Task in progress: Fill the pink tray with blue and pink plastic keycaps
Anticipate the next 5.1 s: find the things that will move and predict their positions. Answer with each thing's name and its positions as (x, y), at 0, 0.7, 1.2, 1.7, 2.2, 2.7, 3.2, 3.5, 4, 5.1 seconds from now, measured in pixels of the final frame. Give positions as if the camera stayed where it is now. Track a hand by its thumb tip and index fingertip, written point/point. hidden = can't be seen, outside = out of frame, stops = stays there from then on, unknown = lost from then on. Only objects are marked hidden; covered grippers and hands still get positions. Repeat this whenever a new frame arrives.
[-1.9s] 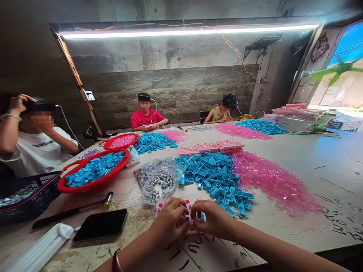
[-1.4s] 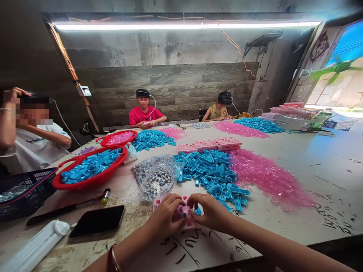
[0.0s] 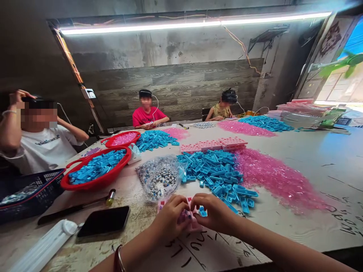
left hand: (189, 220)/(193, 214) (188, 219)/(192, 218) (188, 221)/(191, 210) (189, 221)/(190, 214) (192, 223)/(191, 215) (193, 219)/(193, 206) (193, 217)/(194, 208) (189, 217)/(193, 211) (190, 219)/(192, 214) (189, 220)/(190, 216)
right hand: (198, 214)/(192, 214) (199, 210)/(195, 210) (198, 217)/(191, 214) (196, 219)/(191, 219) (194, 218)/(193, 225) (195, 218)/(190, 222) (193, 218)/(192, 221) (193, 218)/(193, 221) (192, 219)/(193, 224) (190, 219)/(193, 226)

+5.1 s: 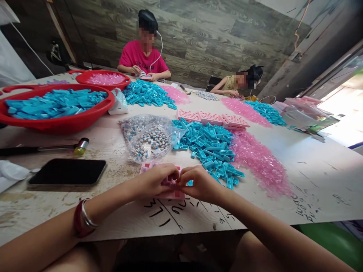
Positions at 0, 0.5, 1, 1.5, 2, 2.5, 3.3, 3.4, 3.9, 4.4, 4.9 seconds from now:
left hand: (175, 187)/(177, 184) (173, 188)/(174, 181) (168, 182)/(171, 178) (169, 183)/(172, 177) (167, 168)/(172, 166) (171, 181)/(172, 178) (172, 184)/(173, 178) stops
right hand: (177, 187)/(178, 194) (178, 188)/(178, 193) (173, 188)/(174, 183) (178, 182)/(174, 181) (178, 181)/(173, 180) (180, 181)/(173, 181) (179, 184)/(175, 183) (177, 184)/(175, 183) (178, 185)/(175, 184) stops

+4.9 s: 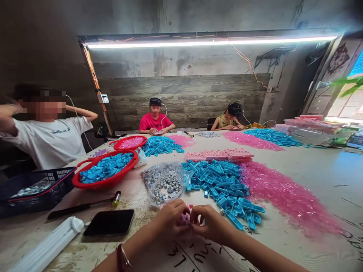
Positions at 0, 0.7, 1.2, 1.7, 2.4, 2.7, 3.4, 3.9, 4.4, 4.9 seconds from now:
left hand: (190, 227)/(189, 218) (190, 223)/(190, 216) (192, 229)/(191, 223) (186, 227)/(188, 222) (187, 227)/(189, 220) (189, 225)/(191, 225) (190, 221)/(191, 229) (191, 220)/(193, 224) (191, 221)/(194, 224) (190, 228)/(192, 220)
right hand: (196, 226)/(193, 227) (196, 227)/(192, 230) (197, 228)/(192, 231) (194, 228)/(193, 227) (199, 221)/(196, 218) (202, 215)/(200, 211) (206, 211)/(200, 199) (209, 216)/(204, 208) (210, 216)/(205, 209) (202, 223)/(200, 217)

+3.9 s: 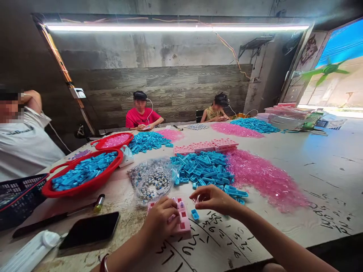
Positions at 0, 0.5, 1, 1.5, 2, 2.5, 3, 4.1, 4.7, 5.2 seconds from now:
left hand: (178, 215)/(180, 219) (178, 216)/(181, 219) (178, 223)/(179, 215) (177, 220)/(182, 218) (176, 220)/(181, 219) (177, 222)/(184, 217) (179, 223)/(180, 225) (176, 222)/(180, 210) (177, 222)/(180, 210) (178, 220)/(178, 217)
right hand: (196, 209)/(190, 202) (196, 209)/(191, 202) (189, 217)/(187, 211) (188, 215)/(185, 212) (191, 206)/(189, 199) (198, 209)/(189, 200) (200, 208)/(194, 204) (188, 215)/(182, 214) (185, 220)/(179, 220) (182, 219)/(178, 223)

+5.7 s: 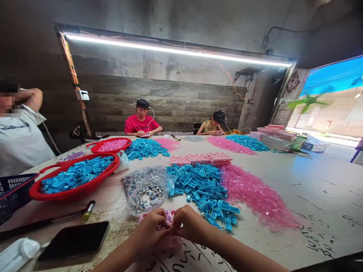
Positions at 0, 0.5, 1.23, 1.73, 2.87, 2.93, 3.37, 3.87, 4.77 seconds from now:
pink tray with square slots: (161, 230) (161, 230) (162, 230) (162, 231) (160, 238) (159, 238) (158, 236) (161, 230) (161, 227)
left hand: (173, 232)/(171, 235) (177, 238)/(172, 239) (172, 232)/(169, 239) (173, 235)/(170, 238) unknown
right hand: (174, 233)/(172, 238) (169, 233)/(175, 239) (170, 232)/(176, 239) (172, 233)/(177, 238) (168, 231)/(174, 230) (169, 231)/(174, 231) (170, 232)/(174, 234) (183, 238)/(175, 240) (240, 196)/(232, 197)

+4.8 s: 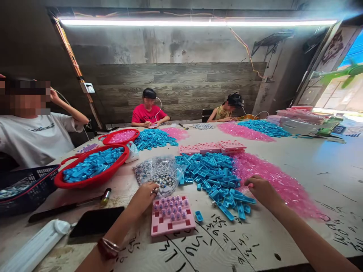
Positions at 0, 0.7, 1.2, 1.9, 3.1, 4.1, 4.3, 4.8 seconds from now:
pink tray with square slots: (172, 215) (170, 216) (176, 213) (179, 212) (179, 211) (180, 211) (180, 210) (184, 211)
small gray keyboard switch: (155, 191) (157, 190) (169, 193) (167, 222) hidden hidden hidden hidden
left hand: (153, 195)/(161, 191) (153, 192)/(160, 190) (167, 197)/(172, 194) (162, 227)/(171, 225) (169, 228)/(171, 226) (166, 227)/(170, 227) (166, 228)/(169, 226) (166, 225)/(166, 226)
right hand: (254, 187)/(244, 187) (187, 217)/(176, 224) (192, 211)/(183, 215) (197, 214)/(191, 212) (187, 228)/(182, 227) (188, 226)/(182, 228) (185, 226)/(180, 224) (166, 227)/(167, 224)

